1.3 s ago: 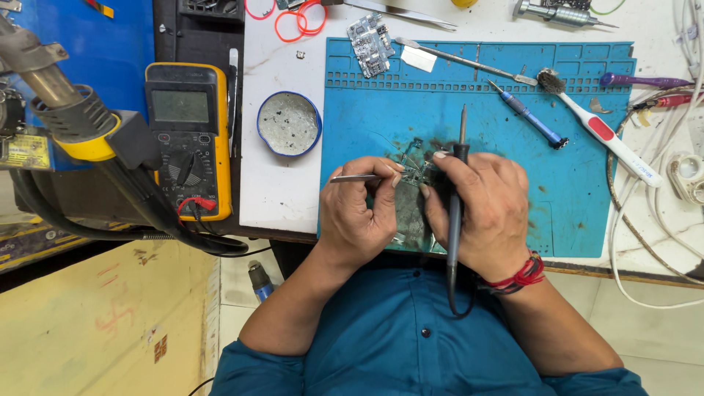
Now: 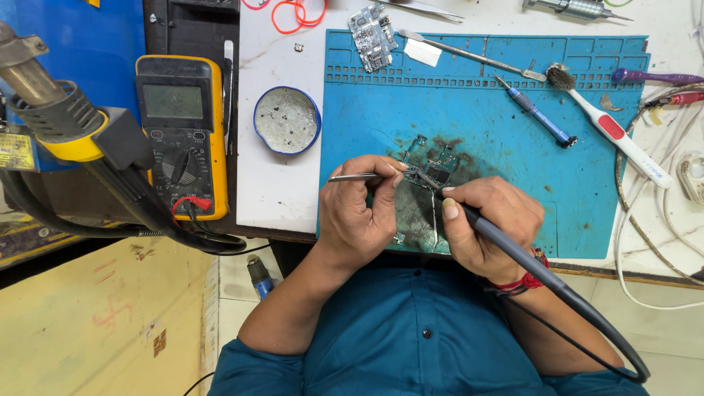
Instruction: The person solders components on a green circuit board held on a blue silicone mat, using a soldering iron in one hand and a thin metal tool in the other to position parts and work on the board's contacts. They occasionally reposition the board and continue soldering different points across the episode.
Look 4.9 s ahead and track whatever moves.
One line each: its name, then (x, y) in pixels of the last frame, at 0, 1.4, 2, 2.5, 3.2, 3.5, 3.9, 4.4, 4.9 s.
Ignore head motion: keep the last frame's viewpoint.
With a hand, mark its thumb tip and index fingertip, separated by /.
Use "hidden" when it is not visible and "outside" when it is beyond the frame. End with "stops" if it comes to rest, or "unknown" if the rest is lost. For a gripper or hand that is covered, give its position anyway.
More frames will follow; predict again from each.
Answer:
right hand: (447, 196)/(453, 194) (455, 189)/(478, 176) (451, 205)/(460, 201) stops

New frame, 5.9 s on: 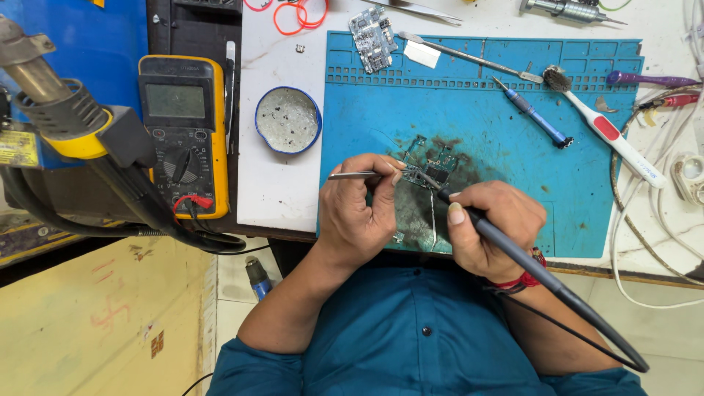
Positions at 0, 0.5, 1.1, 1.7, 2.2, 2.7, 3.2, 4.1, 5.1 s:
dark grey soldering iron: (494, 235) (491, 226) (483, 222) (491, 224) (486, 220) (490, 226) (495, 221) (492, 224) (487, 225)
metal tweezers: (368, 174) (284, 174) (242, 160) (247, 170) (232, 158) (230, 159) (293, 169) (369, 162) (363, 160)
left hand: (396, 171)/(386, 166) (318, 166)/(299, 158) (271, 147)/(253, 147) (281, 158)/(258, 157) (270, 146)/(248, 140) (257, 143)/(239, 144) (325, 161)/(309, 156) (398, 164)/(387, 154) (393, 160)/(383, 152)
right hand: (453, 201)/(462, 198) (455, 192)/(464, 183) (454, 196)/(461, 195) (457, 196)/(465, 188) (460, 195)/(466, 195) (457, 196)/(466, 192) (460, 196)/(471, 187) (468, 194)/(476, 204) (460, 195)/(467, 202)

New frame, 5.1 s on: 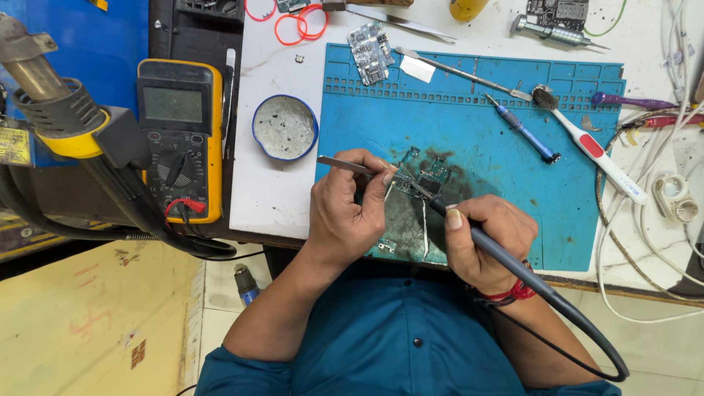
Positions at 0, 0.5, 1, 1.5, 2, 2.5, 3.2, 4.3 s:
dark grey soldering iron: (477, 236) (477, 237) (470, 233) (458, 219) (463, 213) (463, 214) (472, 219) (484, 225)
metal tweezers: (357, 169) (357, 169) (354, 167) (353, 153) (356, 146) (357, 148) (358, 154) (360, 164)
left hand: (387, 171)/(377, 162) (388, 169)/(377, 162) (385, 169)/(374, 160) (377, 158)/(372, 151) (380, 152)/(372, 145) (380, 154)/(374, 148) (381, 158)/(375, 151) (388, 168)/(378, 159)
right hand: (451, 207)/(459, 214) (451, 206)/(458, 214) (447, 205)/(455, 212) (438, 194)/(443, 200) (441, 188)/(446, 196) (442, 189)/(447, 197) (448, 193)/(453, 193) (452, 199)/(459, 204)

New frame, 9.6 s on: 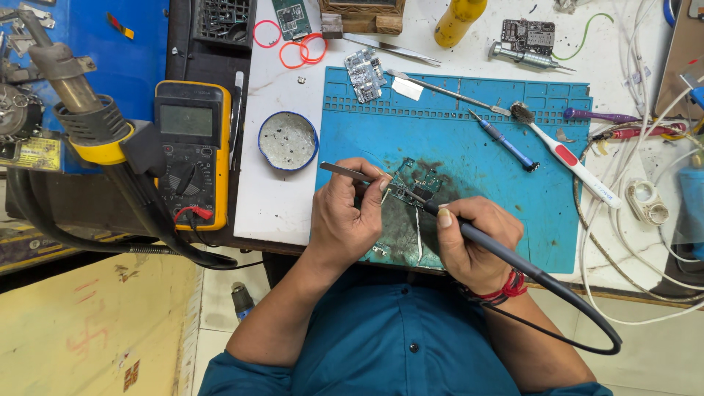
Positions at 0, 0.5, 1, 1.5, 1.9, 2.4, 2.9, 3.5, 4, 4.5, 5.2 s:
dark grey soldering iron: (472, 232) (471, 232) (442, 210) (471, 238) (470, 248) stops
right hand: (441, 208)/(447, 212) (441, 208)/(447, 212) (423, 198)/(432, 173) (441, 215)/(451, 195) (442, 222)/(446, 223) stops

